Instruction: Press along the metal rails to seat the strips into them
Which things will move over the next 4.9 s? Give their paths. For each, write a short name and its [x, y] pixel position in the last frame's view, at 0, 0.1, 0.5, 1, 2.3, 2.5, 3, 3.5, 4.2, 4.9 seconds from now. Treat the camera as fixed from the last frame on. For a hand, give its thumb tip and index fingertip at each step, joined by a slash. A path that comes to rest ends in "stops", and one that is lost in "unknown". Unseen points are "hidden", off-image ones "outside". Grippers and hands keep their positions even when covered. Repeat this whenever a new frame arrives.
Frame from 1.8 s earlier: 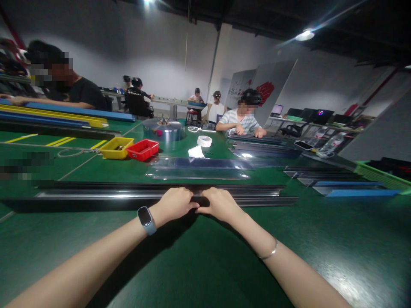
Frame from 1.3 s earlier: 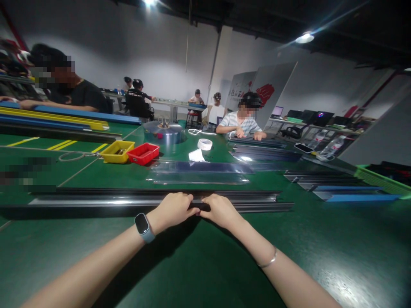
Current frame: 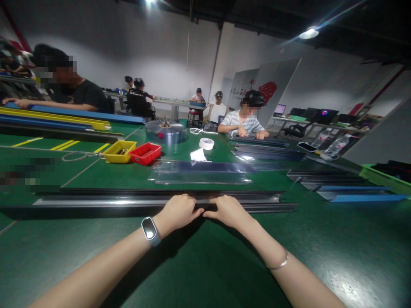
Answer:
long black metal rail: [161, 203] [161, 203] [160, 203] [160, 203] [153, 204] [153, 203] [151, 204] [149, 205] [154, 204] [155, 205]

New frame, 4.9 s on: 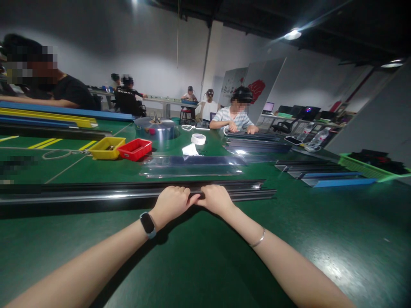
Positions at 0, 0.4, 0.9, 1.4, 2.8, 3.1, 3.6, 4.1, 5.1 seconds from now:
left hand: [197, 198]/[186, 198] [197, 197]/[186, 198] [198, 197]/[185, 199] [196, 197]/[187, 198] [197, 199]/[193, 194] [198, 200]/[193, 195] [199, 202]/[194, 194] [197, 201]/[195, 192] [198, 200]/[190, 196]

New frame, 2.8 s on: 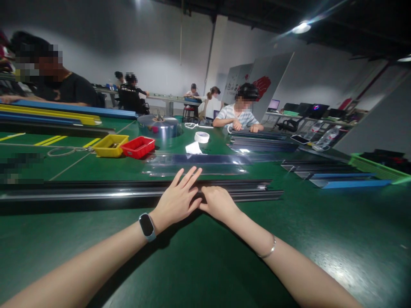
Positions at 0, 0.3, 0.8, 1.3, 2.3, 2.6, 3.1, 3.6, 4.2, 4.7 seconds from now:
right hand: [200, 201]/[204, 195] [199, 203]/[204, 196] [202, 205]/[207, 197] [202, 204]/[205, 194] [204, 202]/[212, 196] [203, 203]/[206, 194] [204, 204]/[211, 196] [207, 204]/[213, 193] [212, 205]/[216, 193] [215, 205]/[220, 195]

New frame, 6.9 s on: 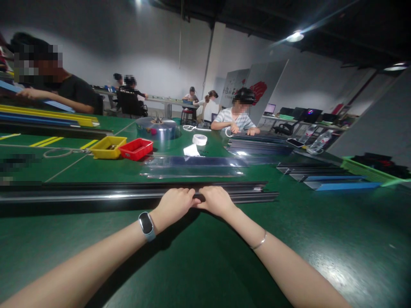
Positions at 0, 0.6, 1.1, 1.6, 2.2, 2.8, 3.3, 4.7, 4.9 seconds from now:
long black metal rail: [146, 196] [138, 200] stops
left hand: [199, 202]/[190, 199] [190, 201]/[178, 201] [193, 205]/[183, 198] [200, 202]/[187, 203] [199, 199]/[184, 199] stops
right hand: [194, 205]/[201, 196] [192, 208]/[204, 199] [190, 207]/[202, 200] [190, 207]/[203, 201] [195, 204]/[209, 199] stops

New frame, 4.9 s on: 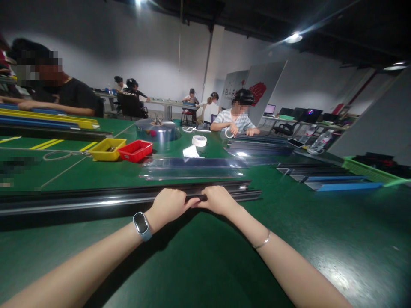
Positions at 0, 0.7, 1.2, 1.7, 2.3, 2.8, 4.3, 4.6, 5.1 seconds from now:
right hand: [193, 206]/[205, 200] [192, 205]/[200, 200] [190, 206]/[198, 200] [190, 207]/[193, 200] [192, 205]/[196, 201] [192, 204]/[197, 200] [191, 205]/[202, 198] stops

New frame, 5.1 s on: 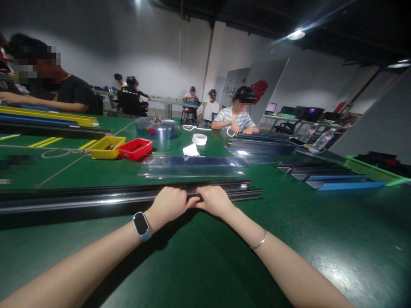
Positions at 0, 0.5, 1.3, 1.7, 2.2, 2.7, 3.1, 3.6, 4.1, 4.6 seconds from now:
left hand: [198, 200]/[181, 201] [197, 200]/[181, 202] [197, 200]/[190, 199] [198, 200]/[190, 199] [198, 200]/[189, 199] [195, 199]/[185, 200] [194, 201]/[182, 198] [195, 202]/[181, 202] [195, 202]/[185, 200] [195, 201]/[184, 201]

